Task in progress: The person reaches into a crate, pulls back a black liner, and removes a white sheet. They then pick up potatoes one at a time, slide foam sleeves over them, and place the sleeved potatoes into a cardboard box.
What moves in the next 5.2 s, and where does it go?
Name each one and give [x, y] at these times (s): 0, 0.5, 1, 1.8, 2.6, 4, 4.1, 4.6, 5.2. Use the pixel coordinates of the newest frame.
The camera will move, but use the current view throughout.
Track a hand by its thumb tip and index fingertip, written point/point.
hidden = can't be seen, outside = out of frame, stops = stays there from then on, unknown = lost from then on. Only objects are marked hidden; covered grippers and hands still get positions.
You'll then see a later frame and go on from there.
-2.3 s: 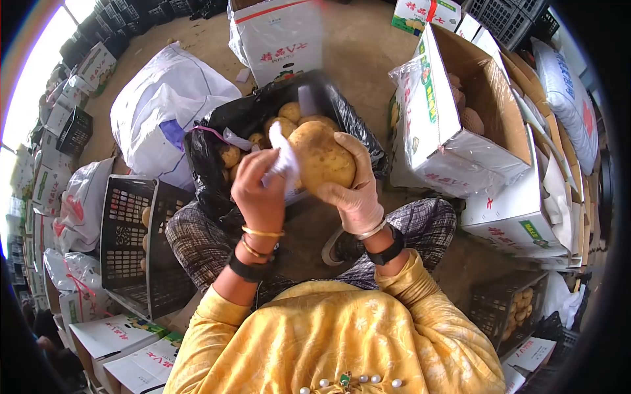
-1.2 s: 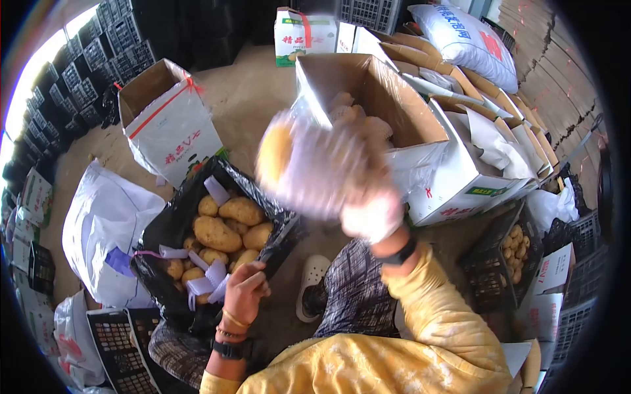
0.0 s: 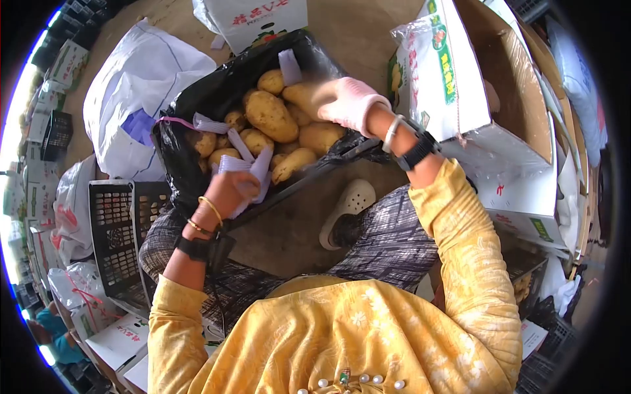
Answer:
large long potato: [270, 115] [275, 122] [281, 128] hidden [268, 202] [296, 199] [295, 202] [301, 208] [362, 241]
white foam net sleeve: [233, 169] [173, 175] [194, 198] [235, 317] [210, 201] [256, 197] [259, 199] [292, 202] [387, 265]
left hand: [253, 195]/[253, 184] [166, 136]/[162, 134] [183, 157]/[192, 157] [258, 325]/[257, 322] [183, 196]/[212, 179] [224, 144]/[229, 149] [225, 142]/[231, 150] [285, 213]/[292, 180] [350, 215]/[383, 192]
right hand: [319, 108]/[316, 99] [245, 120]/[253, 94] [286, 146]/[298, 108] [288, 125]/[293, 120] [285, 264]/[295, 164] [322, 229]/[315, 163] [329, 233]/[313, 165] [373, 241]/[321, 166] [454, 268]/[389, 220]

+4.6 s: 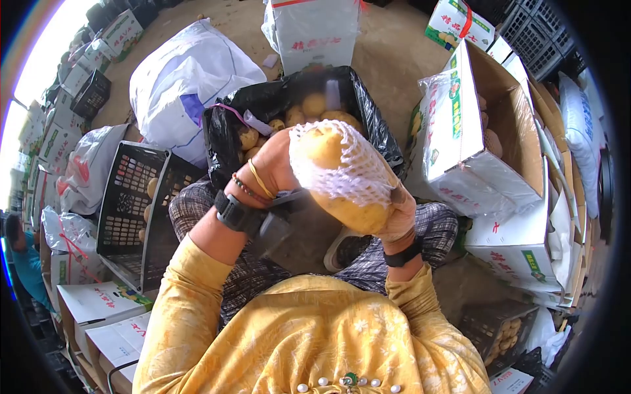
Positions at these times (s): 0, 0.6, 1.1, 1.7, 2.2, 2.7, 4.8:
large long potato: [343, 175] [385, 207] [441, 228] hidden hidden hidden hidden
white foam net sleeve: [340, 165] [402, 226] [442, 226] hidden hidden hidden hidden
long speckled potato: [340, 118] [340, 118] [340, 118] [340, 118] [347, 133] [320, 109] [334, 179]
white foam net sleeve: [332, 94] [332, 94] [332, 94] [330, 86] [255, 116] [215, 102] [313, 161]
left hand: [334, 171]/[343, 151] [380, 181]/[403, 172] [343, 102]/[341, 102] [327, 84]/[327, 84] [254, 120]/[257, 115] [215, 105]/[222, 100] [304, 127]/[310, 129]
right hand: [395, 197]/[362, 150] [454, 227]/[406, 188] [458, 240]/[451, 233] [428, 228]/[432, 226] [332, 121]/[338, 112] [318, 101]/[313, 91] [344, 187]/[348, 153]

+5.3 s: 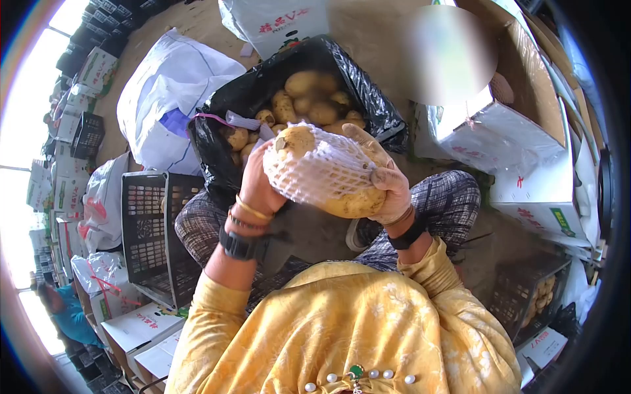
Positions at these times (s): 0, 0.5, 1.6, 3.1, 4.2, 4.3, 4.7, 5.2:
long speckled potato: [330, 172] [477, 192] hidden hidden hidden hidden hidden hidden
white foam net sleeve: [320, 167] [487, 232] hidden hidden hidden hidden hidden hidden
large plump potato: [344, 131] [344, 131] [344, 131] [316, 107] [308, 161] [308, 159] [322, 151] [330, 146]
white foam net sleeve: hidden hidden [279, 112] [213, 123] [264, 178] [263, 176] [271, 159] [282, 157]
left hand: [302, 163]/[315, 146] [307, 143]/[317, 130] [275, 121]/[272, 113] [202, 131]/[209, 123] [263, 186]/[262, 165] [259, 181]/[262, 161] [266, 162]/[273, 151] [252, 155]/[271, 140]
right hand: [376, 177]/[346, 132] [528, 244]/[520, 201] [382, 91]/[376, 77] [331, 96]/[319, 104] [327, 183]/[325, 136] [327, 180]/[324, 135] [341, 172]/[340, 129] [348, 171]/[350, 124]

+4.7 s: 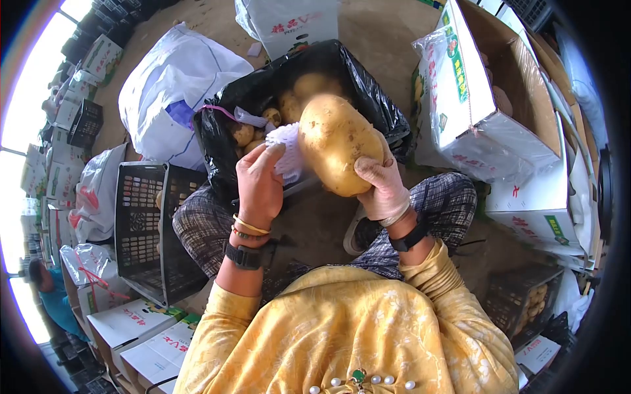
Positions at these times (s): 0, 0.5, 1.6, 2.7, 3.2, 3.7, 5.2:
large plump potato: [340, 145] [352, 139] [366, 150] [485, 207] [478, 252] hidden hidden
white foam net sleeve: [286, 151] [297, 149] [330, 140] [466, 211] [477, 247] hidden hidden
oval yellow potato: hidden hidden hidden hidden [341, 138] [341, 138] [354, 104]
left hand: [281, 153]/[288, 143] [268, 145]/[287, 132] [297, 93]/[313, 100] [425, 195]/[434, 179] [308, 136]/[310, 133] [310, 135]/[315, 126] [287, 118]/[279, 118]
right hand: [360, 164]/[357, 126] [368, 163]/[367, 122] [376, 163]/[376, 120] [513, 225]/[485, 182] [466, 250]/[478, 249] [503, 202]/[508, 191] [373, 125]/[371, 91]

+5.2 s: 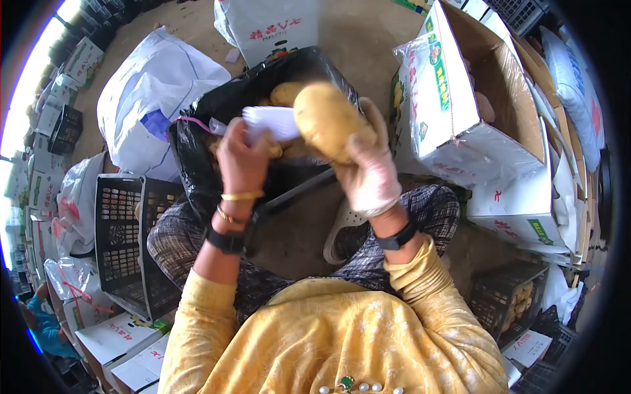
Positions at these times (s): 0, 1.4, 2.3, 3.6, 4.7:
oval yellow potato: [331, 122] [525, 101] hidden hidden hidden
white foam net sleeve: [270, 123] [529, 122] hidden hidden hidden
medium yellow potato: hidden hidden hidden [317, 129] [575, 116]
white foam net sleeve: hidden hidden [300, 110] [275, 130] [575, 120]
left hand: [263, 134]/[254, 133] [361, 127]/[374, 130] [296, 112]/[295, 109] [260, 121]/[274, 114] [314, 124]/[316, 124]
right hand: [352, 144]/[350, 106] [541, 155]/[538, 101] [339, 88]/[334, 84] [323, 150]/[318, 103] [560, 131]/[581, 115]

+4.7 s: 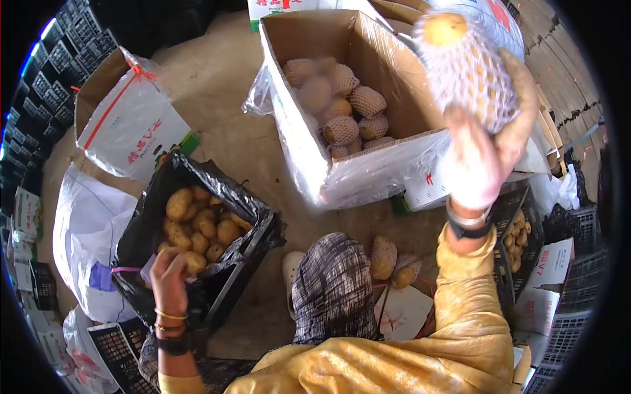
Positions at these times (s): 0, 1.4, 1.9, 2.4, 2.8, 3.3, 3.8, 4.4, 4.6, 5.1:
knobbly yellow potato: [229, 232] [182, 252] [177, 257] [178, 250] [190, 231] [173, 289] [192, 317] [197, 310] [418, 73] hidden
white foam net sleeve: hidden hidden hidden [192, 235] [180, 224] [163, 280] [193, 321] [235, 297] [446, 76] hidden
left hand: [184, 258]/[187, 256] [151, 221]/[183, 223] [180, 253]/[181, 253] [213, 240]/[209, 236] [181, 229]/[180, 228] [166, 288]/[167, 278] [168, 316]/[169, 313] [240, 290]/[244, 281] [218, 255]/[218, 249] [208, 225]/[205, 212]
right hand: [442, 121]/[476, 56] [184, 265]/[175, 226] [190, 272]/[182, 225] [191, 257]/[190, 206] [196, 248]/[199, 201] [198, 316]/[177, 255] [210, 321]/[196, 276] [261, 298]/[229, 252] [450, 124]/[438, 88] [201, 254]/[191, 250]

